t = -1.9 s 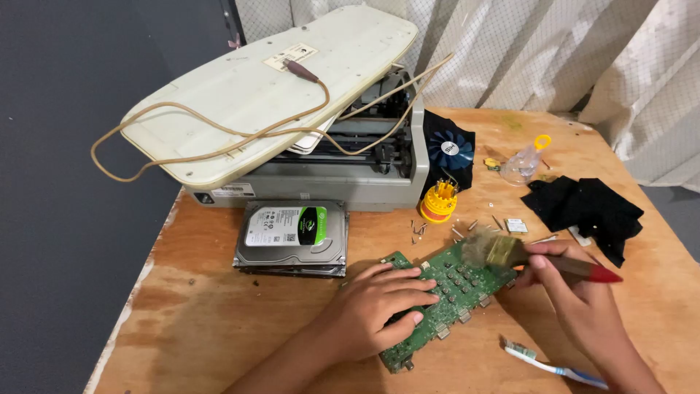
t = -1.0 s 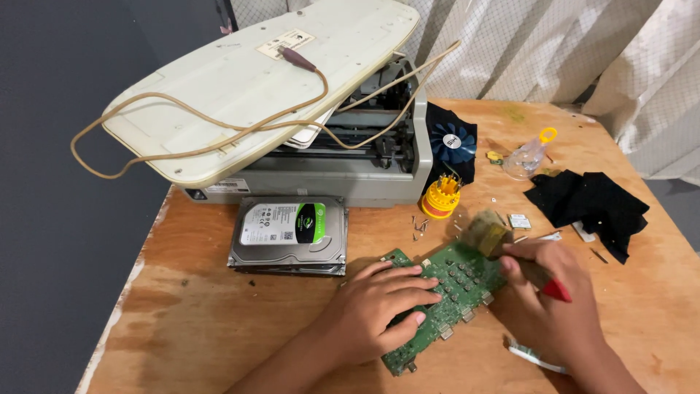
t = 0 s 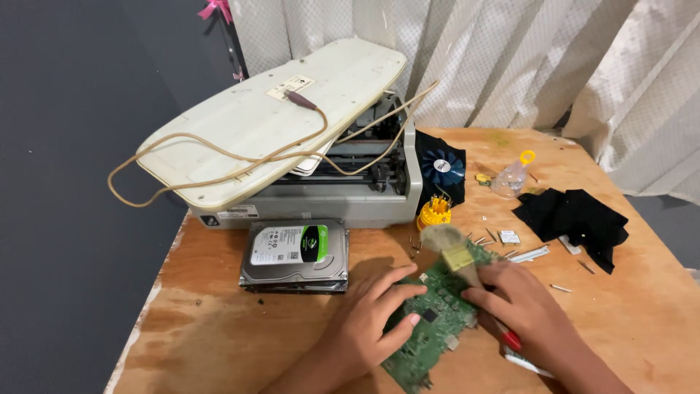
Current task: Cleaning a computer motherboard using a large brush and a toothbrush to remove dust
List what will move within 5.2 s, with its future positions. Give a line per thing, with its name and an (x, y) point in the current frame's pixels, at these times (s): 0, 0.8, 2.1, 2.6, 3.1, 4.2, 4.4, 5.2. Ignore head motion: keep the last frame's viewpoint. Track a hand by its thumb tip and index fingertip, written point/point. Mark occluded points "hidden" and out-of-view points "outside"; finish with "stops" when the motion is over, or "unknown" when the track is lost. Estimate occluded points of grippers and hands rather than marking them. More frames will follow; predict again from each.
green circuit board: (440, 308) (478, 310) (442, 281) (440, 268) (446, 273) (438, 270) (441, 270) (435, 265)
large paintbrush with red-tipped handle: (475, 287) (559, 283) (502, 309) (499, 291) (482, 304) (451, 324) (485, 320) (478, 330)
left hand: (415, 316)/(423, 292) (410, 313)/(418, 316) (380, 277)/(389, 271) (371, 269)/(375, 267) (374, 275)/(383, 270) (367, 271)/(395, 279) (376, 276)/(382, 270) (374, 274)/(394, 272)
right hand: (476, 304)/(466, 290) (548, 312)/(540, 301) (520, 308)/(513, 312) (517, 294)/(507, 293) (500, 304)/(486, 303) (467, 334)/(450, 326) (501, 313)/(492, 328) (494, 326)/(474, 331)

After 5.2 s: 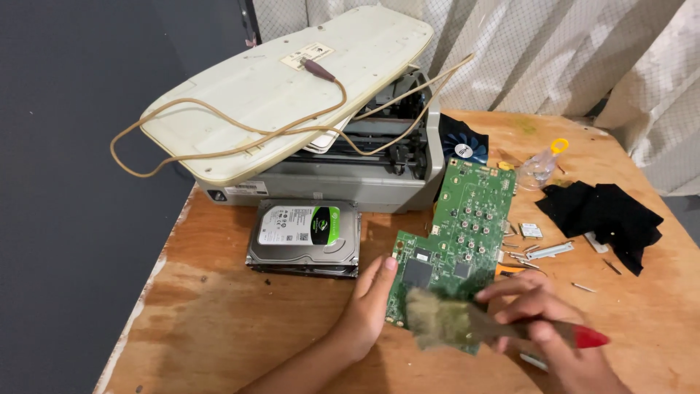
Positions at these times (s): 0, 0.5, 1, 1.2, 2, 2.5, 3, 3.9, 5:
green circuit board: (458, 256) (460, 258) (462, 259) (459, 261) (475, 283) stops
large paintbrush with red-tipped handle: (503, 328) (522, 321) (562, 288) (529, 305) (564, 293) (577, 270) (566, 262) (564, 261) (586, 252)
left hand: (390, 260)/(411, 260) (389, 260)/(406, 277) (393, 263)/(407, 257) (391, 262)/(407, 279) (405, 270)/(412, 293) (409, 274)/(423, 286) (423, 286)/(431, 283) (419, 285)/(429, 282) (415, 281)/(427, 281)
right hand: (524, 326)/(498, 329) (529, 307)/(500, 278) (605, 264)/(580, 282) (558, 276)/(535, 302) (610, 281)/(581, 292) (622, 272)/(598, 273) (597, 264)/(585, 266) (598, 266)/(578, 261) (625, 256)/(601, 254)

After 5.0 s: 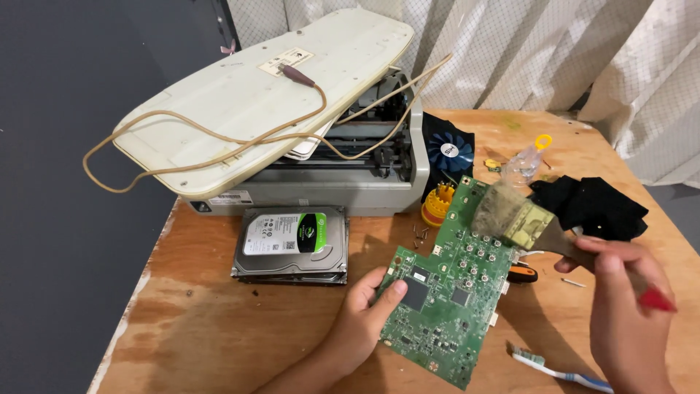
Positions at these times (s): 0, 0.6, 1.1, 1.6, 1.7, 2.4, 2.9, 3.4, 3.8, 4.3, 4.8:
large paintbrush with red-tipped handle: (570, 247) (550, 265) (557, 286) (542, 298) (538, 298) (544, 292) (546, 293) (533, 300) (535, 297) (504, 321) (493, 308)
left hand: (402, 284)/(414, 284) (397, 278)/(409, 282) (400, 284)/(412, 283) (399, 282)/(410, 285) (401, 283)/(412, 289) (397, 279)/(404, 293) (402, 283)/(413, 293) (397, 279)/(406, 292) (402, 283)/(406, 297) (395, 277)/(404, 293) (393, 276)/(406, 286)
right hand: (608, 250)/(585, 248) (585, 280)/(566, 272) (604, 270)/(567, 284) (589, 286)/(551, 294) (580, 279)/(545, 295) (590, 276)/(556, 290) (588, 273)/(557, 289) (574, 270)/(546, 295) (576, 279)/(548, 295) (532, 294)/(510, 318) (526, 301)/(505, 311)

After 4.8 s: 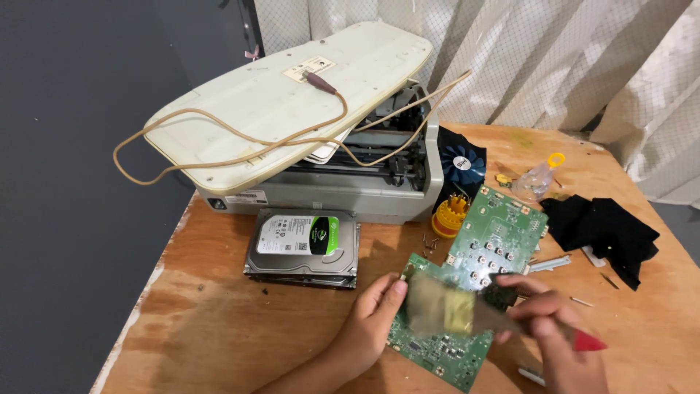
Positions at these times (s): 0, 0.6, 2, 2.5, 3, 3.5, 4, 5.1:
green circuit board: (468, 289) (468, 289) (468, 290) (465, 284) (466, 286) (470, 287) (467, 282) (458, 276)
large paintbrush with red-tipped handle: (502, 321) (508, 320) (491, 332) (512, 324) (528, 323) (526, 332) (540, 322) (530, 319)
left hand: (403, 284)/(415, 294) (399, 282)/(401, 300) (394, 281)/(413, 286) (390, 278)/(399, 299) (393, 279)/(402, 297) (406, 286)/(407, 305) (400, 281)/(408, 301) (395, 279)/(407, 293)
right hand: (535, 316)/(513, 325) (544, 310)/(523, 320) (516, 331)/(505, 334) (545, 318)/(530, 328) (568, 310)/(542, 320) (567, 313)/(539, 327) (578, 308)/(555, 320) (568, 306)/(543, 318)

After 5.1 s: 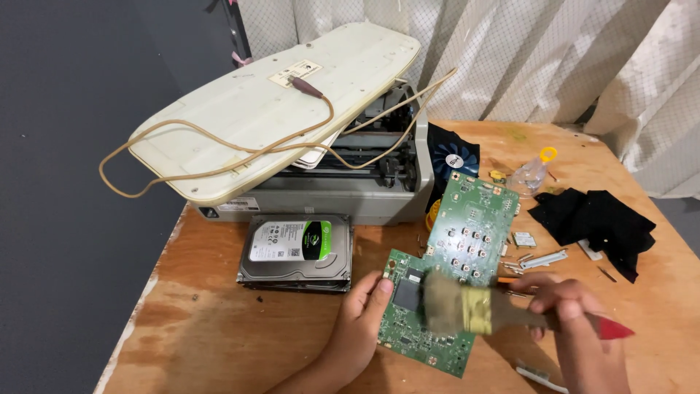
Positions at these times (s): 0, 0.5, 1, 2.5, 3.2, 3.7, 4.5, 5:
green circuit board: (451, 276) (455, 278) (449, 267) (441, 260) (434, 260) (439, 259) (440, 259) (451, 283)
large paintbrush with red-tipped handle: (524, 316) (544, 296) (522, 294) (507, 301) (502, 299) (533, 290) (560, 298) (556, 286)
left hand: (388, 282)/(400, 295) (391, 283)/(400, 300) (382, 276)/(384, 297) (377, 274)/(394, 268) (377, 277)/(385, 293) (402, 293)/(405, 285) (391, 282)/(394, 295) (395, 290)/(400, 300)
right hand: (561, 302)/(537, 315) (584, 297)/(566, 298) (557, 299)/(543, 310) (542, 302)/(520, 297) (537, 296)/(516, 299) (574, 282)/(549, 288) (603, 280)/(575, 294) (604, 274)/(577, 284)

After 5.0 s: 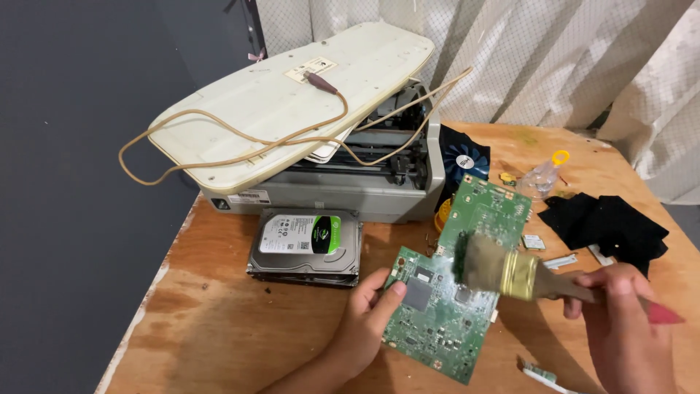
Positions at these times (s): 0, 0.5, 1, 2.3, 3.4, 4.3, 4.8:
green circuit board: (459, 280) (469, 286) (471, 288) (455, 265) (457, 272) stops
large paintbrush with red-tipped handle: (565, 288) (605, 260) (576, 273) (588, 265) (557, 302) (589, 270) (570, 279)
left hand: (402, 286)/(408, 296) (409, 290)/(404, 305) (410, 293)/(415, 301) (406, 284)/(415, 277) stops
right hand: (614, 277)/(587, 286) (655, 269)/(633, 268) (628, 274)/(600, 274) (639, 272)/(608, 269) (588, 283)/(578, 299) (651, 275)/(610, 269) (612, 280)/(598, 281)

